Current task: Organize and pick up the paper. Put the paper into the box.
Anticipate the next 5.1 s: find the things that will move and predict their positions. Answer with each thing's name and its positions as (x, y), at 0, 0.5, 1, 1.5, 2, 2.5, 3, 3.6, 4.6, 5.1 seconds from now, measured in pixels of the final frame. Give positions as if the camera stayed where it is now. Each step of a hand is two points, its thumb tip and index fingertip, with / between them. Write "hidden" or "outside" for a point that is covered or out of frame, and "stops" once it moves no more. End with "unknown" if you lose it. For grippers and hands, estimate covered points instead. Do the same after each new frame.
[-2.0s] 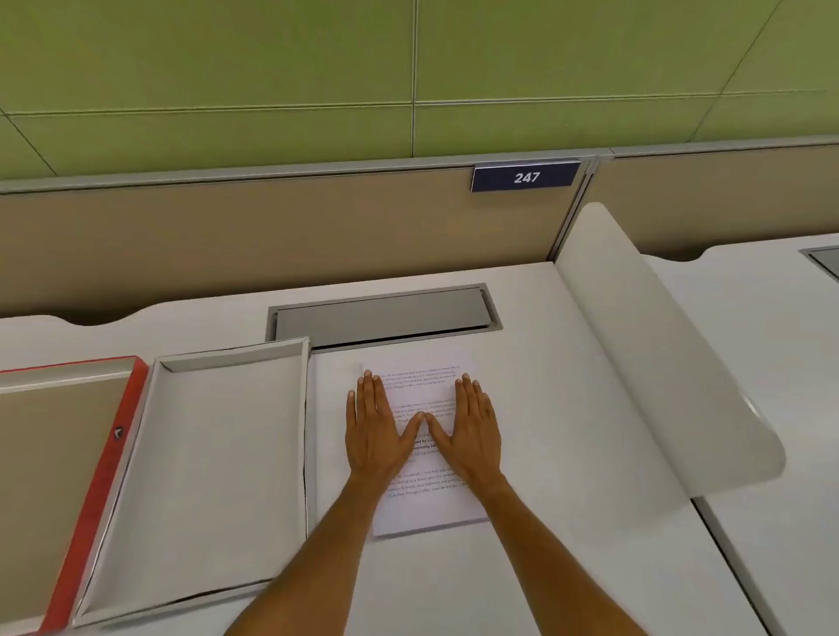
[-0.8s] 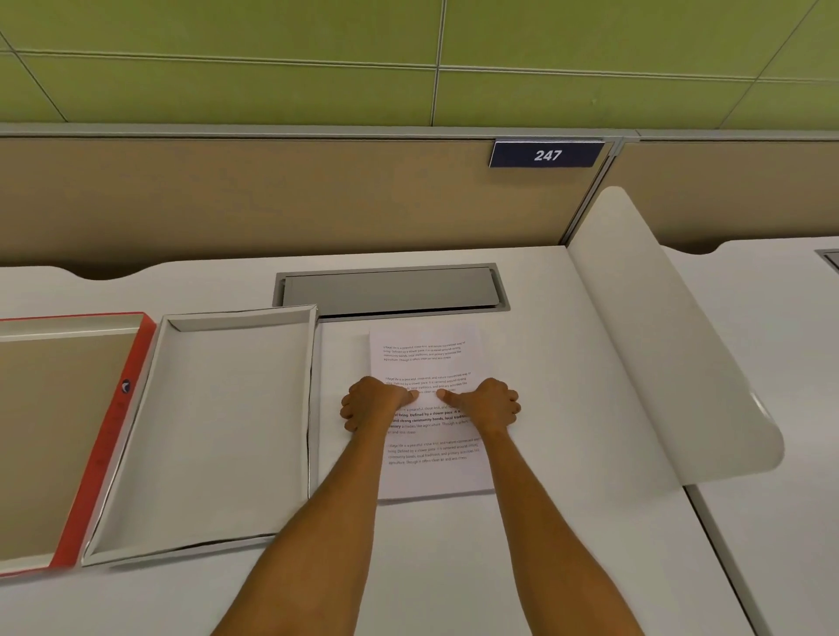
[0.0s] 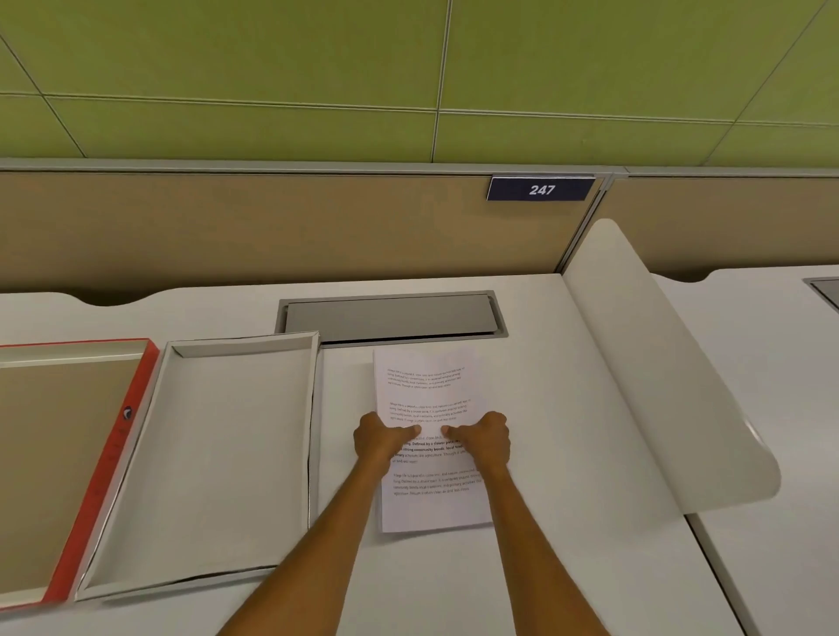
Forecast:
stack of printed white paper: (433, 434) (450, 388) (455, 407) (455, 410) (448, 403) (420, 419) (340, 436) (227, 447) stops
left hand: (422, 429)/(403, 424) (428, 391)/(398, 377) (431, 416)/(399, 396) (431, 424)/(391, 390) (425, 403)/(392, 386) (395, 406)/(367, 397) (319, 425)/(299, 419) (208, 442)/(187, 436) (197, 432)/(181, 428) (200, 437)/(179, 435)
right hand: (437, 431)/(476, 431) (469, 394)/(511, 388) (470, 418)/(514, 402) (467, 422)/(513, 389) (465, 399)/(506, 392) (439, 405)/(476, 397) (359, 420)/(399, 410) (244, 427)/(291, 412) (239, 427)/(276, 409) (249, 427)/(280, 412)

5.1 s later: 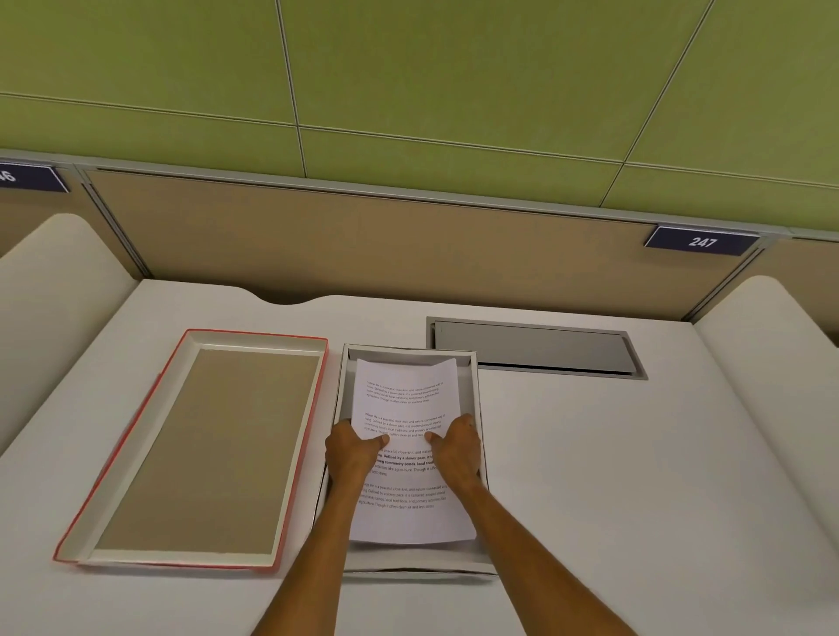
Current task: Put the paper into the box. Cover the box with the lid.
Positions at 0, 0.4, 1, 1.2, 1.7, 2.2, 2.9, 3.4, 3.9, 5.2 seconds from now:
left hand: (389, 437)/(369, 432) (386, 441)/(363, 429) (383, 437)/(363, 433) (383, 442)/(362, 430) (384, 444)/(360, 436) (421, 518)/(417, 514) (427, 511)/(420, 501) (423, 511)/(416, 500) (418, 515)/(414, 510) (93, 480)/(83, 486)
right hand: (426, 434)/(451, 424) (438, 434)/(452, 432) (433, 433)/(458, 435) (432, 434)/(456, 436) (433, 434)/(455, 437) (415, 388)/(426, 360) (403, 396)/(405, 371) (402, 397)/(404, 370) (397, 395)/(402, 368) (298, 472)/(301, 466)

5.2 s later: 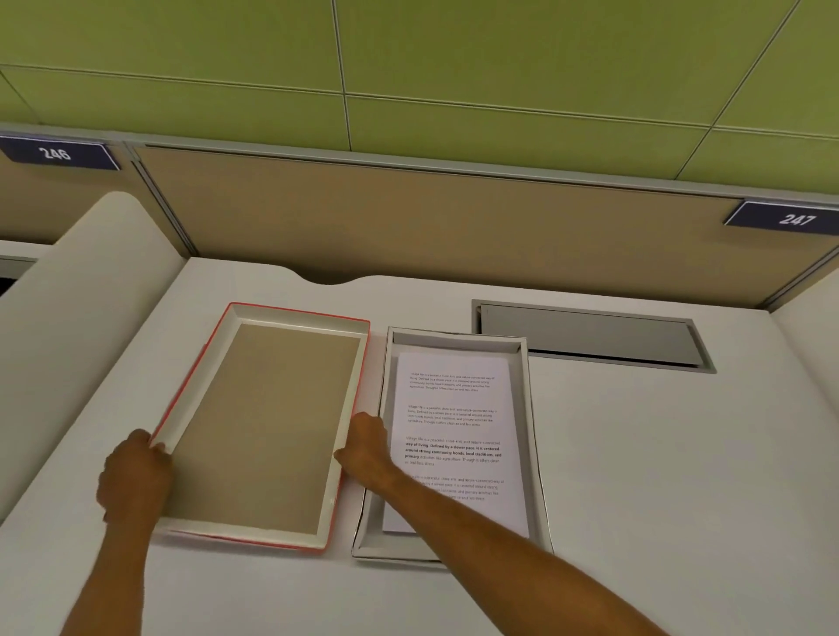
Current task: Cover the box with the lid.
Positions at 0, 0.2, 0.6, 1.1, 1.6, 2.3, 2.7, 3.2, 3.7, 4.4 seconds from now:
red-orange box lid: (269, 420) (259, 410) (288, 406) (364, 391) (423, 421) (458, 444) stops
left hand: (155, 456)/(146, 462) (137, 443)/(119, 433) (248, 429)/(173, 364) (302, 410)/(278, 415) (344, 409)/(357, 412) (384, 423)/(370, 398) (385, 422)/(371, 397) (442, 428)/(414, 386) stops
right hand: (346, 456)/(349, 450) (323, 433)/(345, 423) (239, 360)/(249, 375) (361, 372)/(363, 360) (527, 386)/(509, 387) (550, 440)/(536, 457) (549, 437)/(528, 458) (490, 425)/(513, 391) (489, 432)/(508, 400) (488, 430)/(510, 399)

